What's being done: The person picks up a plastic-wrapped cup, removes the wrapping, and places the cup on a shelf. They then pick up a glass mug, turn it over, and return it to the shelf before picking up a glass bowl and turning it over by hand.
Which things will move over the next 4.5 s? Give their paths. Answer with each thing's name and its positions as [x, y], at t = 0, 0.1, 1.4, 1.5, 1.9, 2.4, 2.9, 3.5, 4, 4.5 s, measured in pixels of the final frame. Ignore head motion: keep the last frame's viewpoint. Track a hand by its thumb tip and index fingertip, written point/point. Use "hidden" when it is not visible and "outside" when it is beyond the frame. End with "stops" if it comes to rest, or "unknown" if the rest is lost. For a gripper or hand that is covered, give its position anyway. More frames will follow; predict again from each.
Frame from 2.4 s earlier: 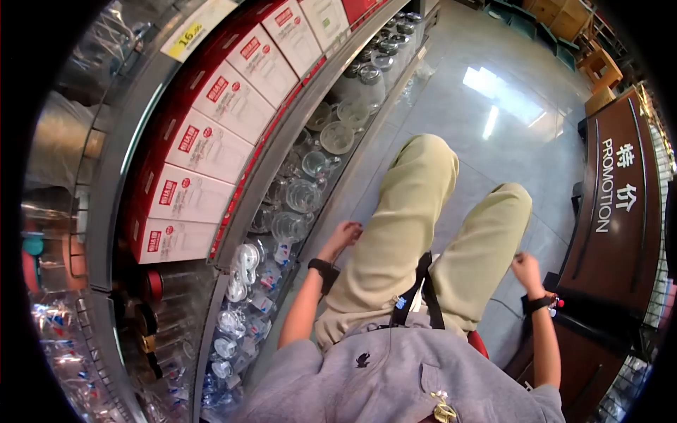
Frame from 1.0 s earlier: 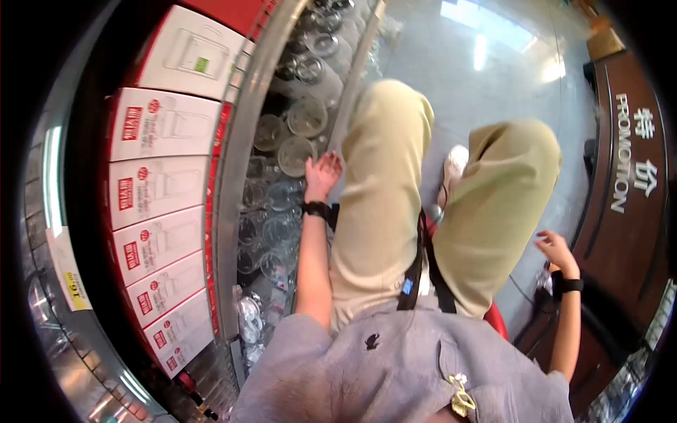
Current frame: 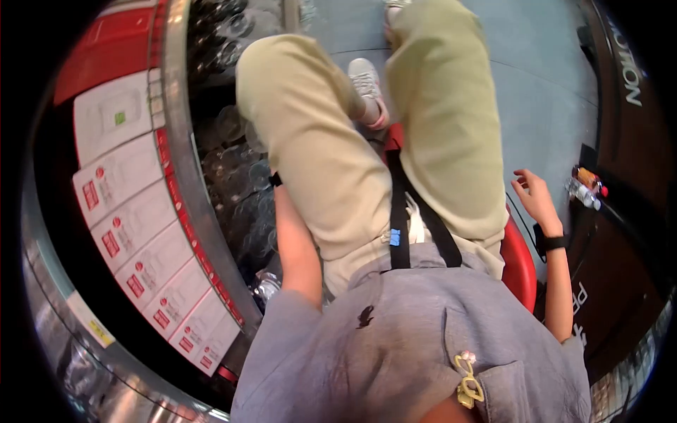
clear embossed glass mug: [256, 136] [256, 136] [260, 139] [256, 140] [230, 174] [179, 169] outside outside outside outside
left hand: [274, 138]/[290, 134] [272, 134]/[287, 129] [277, 133]/[277, 128] [274, 135]/[273, 131] [262, 173]/[275, 162] [194, 196]/[162, 144] outside outside outside outside
right hand: [515, 181]/[517, 173] [522, 169]/[521, 158] [279, 171]/[283, 157] [286, 158]/[288, 141] [262, 162]/[259, 144] [269, 154]/[291, 142] outside outside outside outside

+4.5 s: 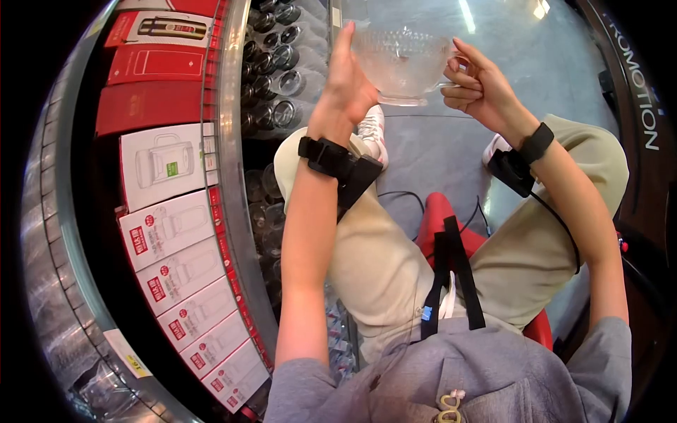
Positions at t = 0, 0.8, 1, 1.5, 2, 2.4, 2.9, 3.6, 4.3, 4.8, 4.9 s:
clear embossed glass mug: [402, 65] [416, 61] [418, 63] [422, 61] [432, 67] [434, 69] [432, 67] [443, 66] stops
left hand: [350, 23]/[395, 31] [358, 26]/[415, 38] [364, 26]/[417, 39] [377, 30]/[420, 44] [392, 31]/[425, 47] [423, 43]/[430, 50] [427, 45]/[408, 57] [450, 70]/[410, 49] [462, 84]/[413, 44] [465, 78]/[406, 43] [466, 76]/[408, 44]
right hand: [458, 42]/[461, 69] [461, 34]/[442, 52] [458, 35]/[436, 58] [457, 42]/[431, 56] [458, 46]/[425, 49] [460, 47]/[428, 48] [458, 44]/[427, 48] [478, 47]/[441, 45] stops

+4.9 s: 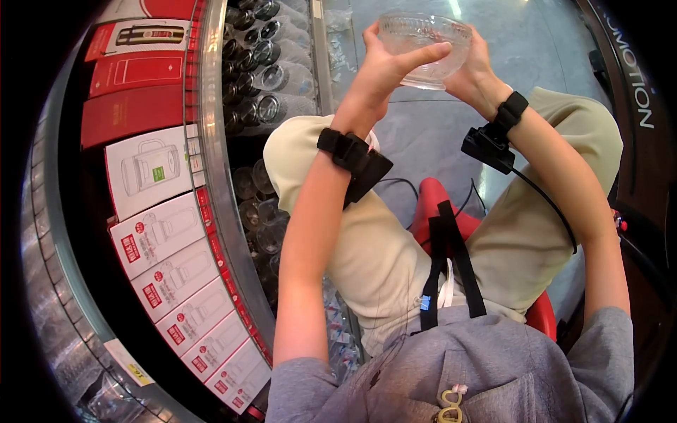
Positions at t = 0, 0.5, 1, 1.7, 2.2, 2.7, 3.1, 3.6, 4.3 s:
clear embossed glass mug: [424, 50] [424, 48] [426, 45] [430, 47] [429, 51] [432, 48] [437, 39] [433, 43] [428, 50]
left hand: [447, 53]/[387, 27] [447, 47]/[394, 32] [452, 41]/[395, 31] [444, 58]/[392, 16] [443, 61]/[392, 22] [452, 59]/[393, 20] [450, 69]/[405, 15] [443, 72]/[405, 15] [452, 68]/[398, 27]
right hand: [456, 22]/[422, 24] [461, 20]/[431, 22] [461, 16]/[430, 19] [470, 13]/[422, 19] [459, 21]/[430, 24] [467, 15]/[430, 18] [471, 11]/[423, 11] [462, 19]/[430, 17] [456, 22]/[427, 21]

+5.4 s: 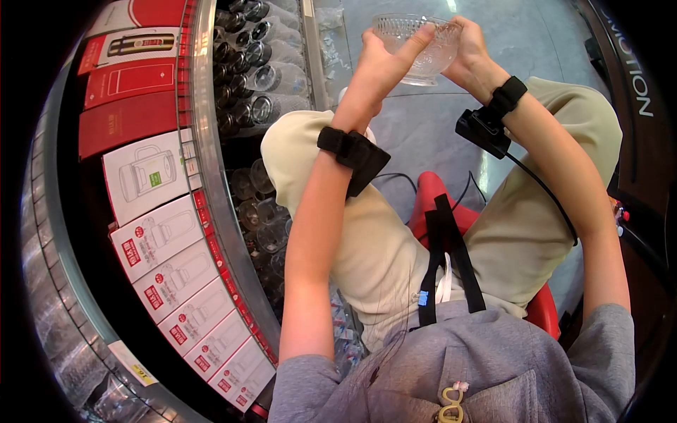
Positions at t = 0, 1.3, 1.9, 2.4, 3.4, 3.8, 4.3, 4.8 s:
clear embossed glass mug: [418, 49] [415, 48] [407, 57] [409, 61] [403, 84] [401, 82] [383, 58] [315, 83]
left hand: [432, 33]/[386, 36] [404, 27]/[391, 24] [384, 39]/[390, 43] [392, 55]/[393, 35] [373, 78]/[387, 47] [372, 67]/[369, 50] [355, 71]/[353, 75] [284, 119]/[303, 110]
right hand: [448, 19]/[423, 20] [441, 18]/[424, 4] [423, 8]/[400, 14] [405, 23]/[392, 20] [395, 58]/[423, 58] [403, 55]/[432, 61] [391, 25]/[418, 37] outside

